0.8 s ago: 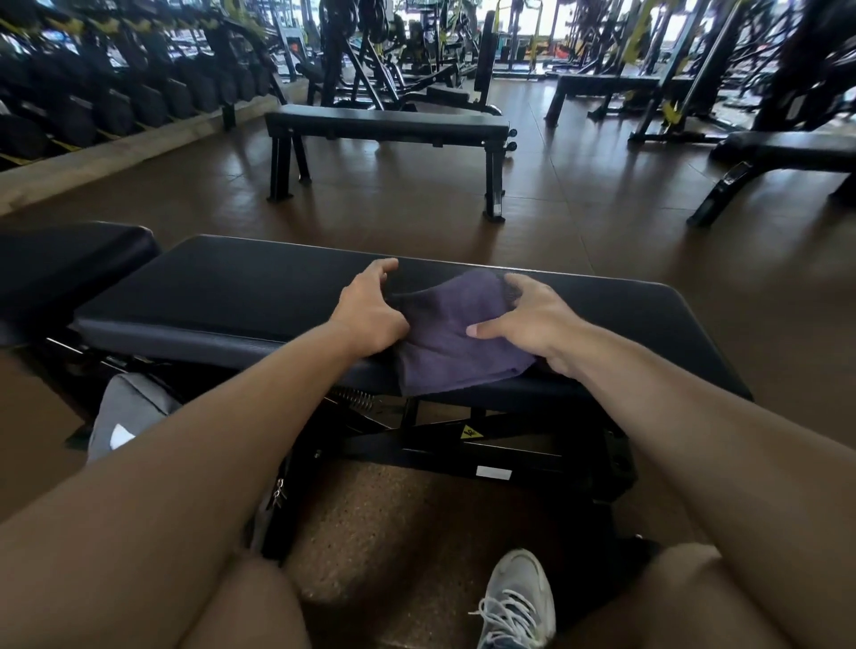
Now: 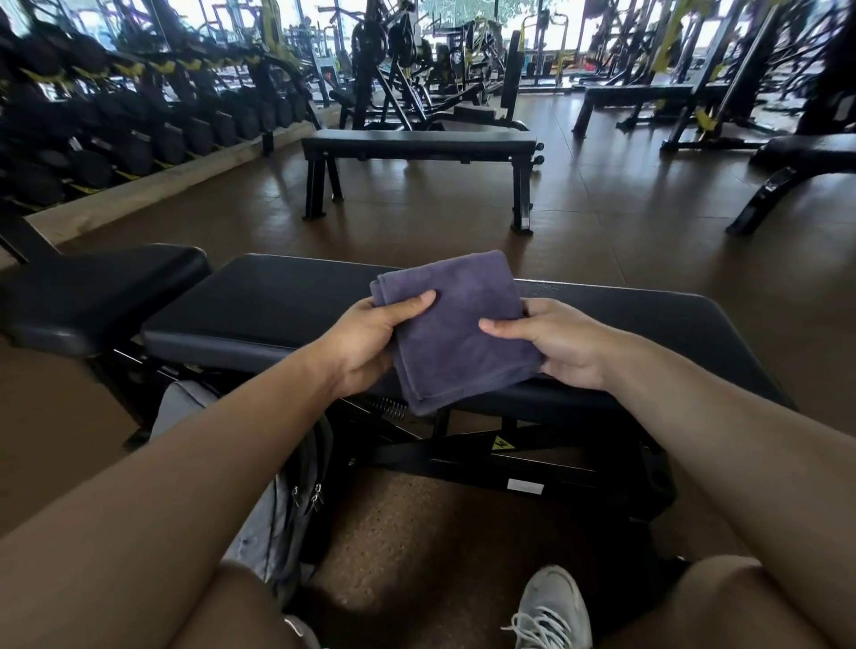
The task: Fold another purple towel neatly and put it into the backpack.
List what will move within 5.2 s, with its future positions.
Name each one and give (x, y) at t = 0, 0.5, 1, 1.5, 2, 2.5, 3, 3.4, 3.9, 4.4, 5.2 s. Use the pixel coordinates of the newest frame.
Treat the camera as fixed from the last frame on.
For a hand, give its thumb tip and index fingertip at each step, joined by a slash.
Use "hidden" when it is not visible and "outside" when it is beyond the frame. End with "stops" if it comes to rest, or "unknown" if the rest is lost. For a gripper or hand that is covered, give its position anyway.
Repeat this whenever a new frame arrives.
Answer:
purple towel: (452, 331) (457, 333) (471, 338) (473, 346) (455, 371) (341, 340) (270, 394) (262, 406) (241, 473) hidden hidden
gray backpack: (265, 502) (265, 502) (265, 502) (265, 502) (265, 502) (265, 502) (265, 502) (198, 506) (156, 540) (150, 541) (118, 532)
left hand: (433, 295)/(442, 298) (430, 349)/(436, 328) (403, 351)/(430, 346) (427, 356)/(440, 369) (454, 334)/(452, 322) (332, 313)/(319, 318) (210, 413)/(202, 439) (218, 424)/(216, 445) (144, 512)/(153, 517) (150, 494)/(157, 505) (63, 488)/(72, 503)
right hand: (479, 330)/(472, 319) (495, 324)/(480, 305) (528, 322)/(504, 315) (501, 339)/(497, 301) (450, 325)/(447, 294) (369, 368)/(376, 354) (299, 381)/(310, 376) (290, 389)/(294, 384) (225, 458)/(251, 442) (276, 476)/(283, 462) (193, 520)/(212, 511)

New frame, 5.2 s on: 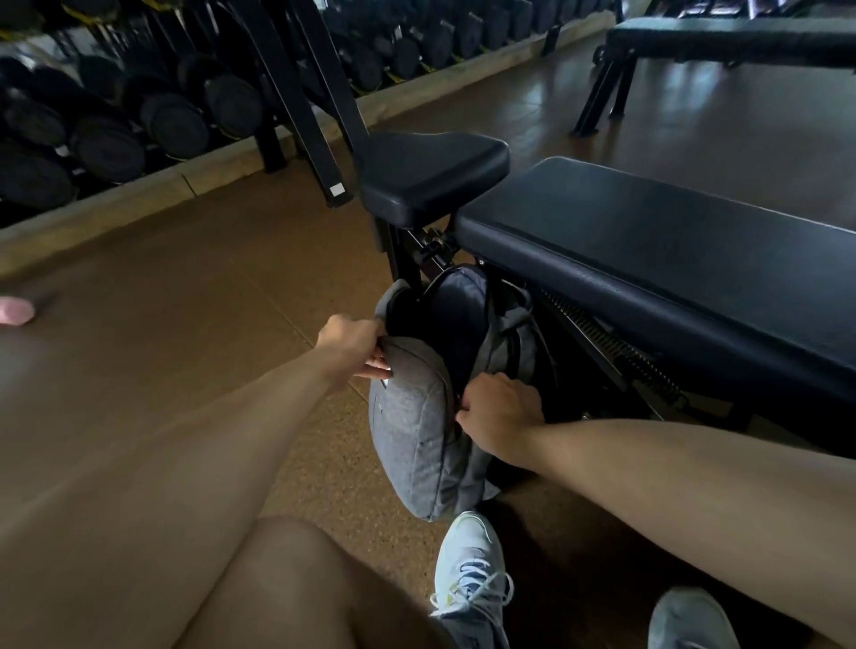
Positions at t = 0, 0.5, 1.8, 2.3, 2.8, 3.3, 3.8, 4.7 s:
gray backpack: (439, 399) (435, 399) (445, 401) (448, 411) (440, 411) (416, 435) (402, 463) (391, 472)
left hand: (382, 333)/(384, 348) (385, 335)/(385, 348) (396, 343)/(400, 356) (426, 353)/(427, 356) (466, 379)/(420, 361) (414, 431)/(382, 409) (415, 410)/(359, 432) (420, 382)/(409, 407)
right hand: (457, 406)/(470, 404) (460, 420)/(468, 418) (488, 403)/(482, 406) (495, 384)/(496, 383) (444, 352)/(445, 346) (426, 338)/(437, 334) (389, 373)/(400, 382) (480, 350)/(473, 348)

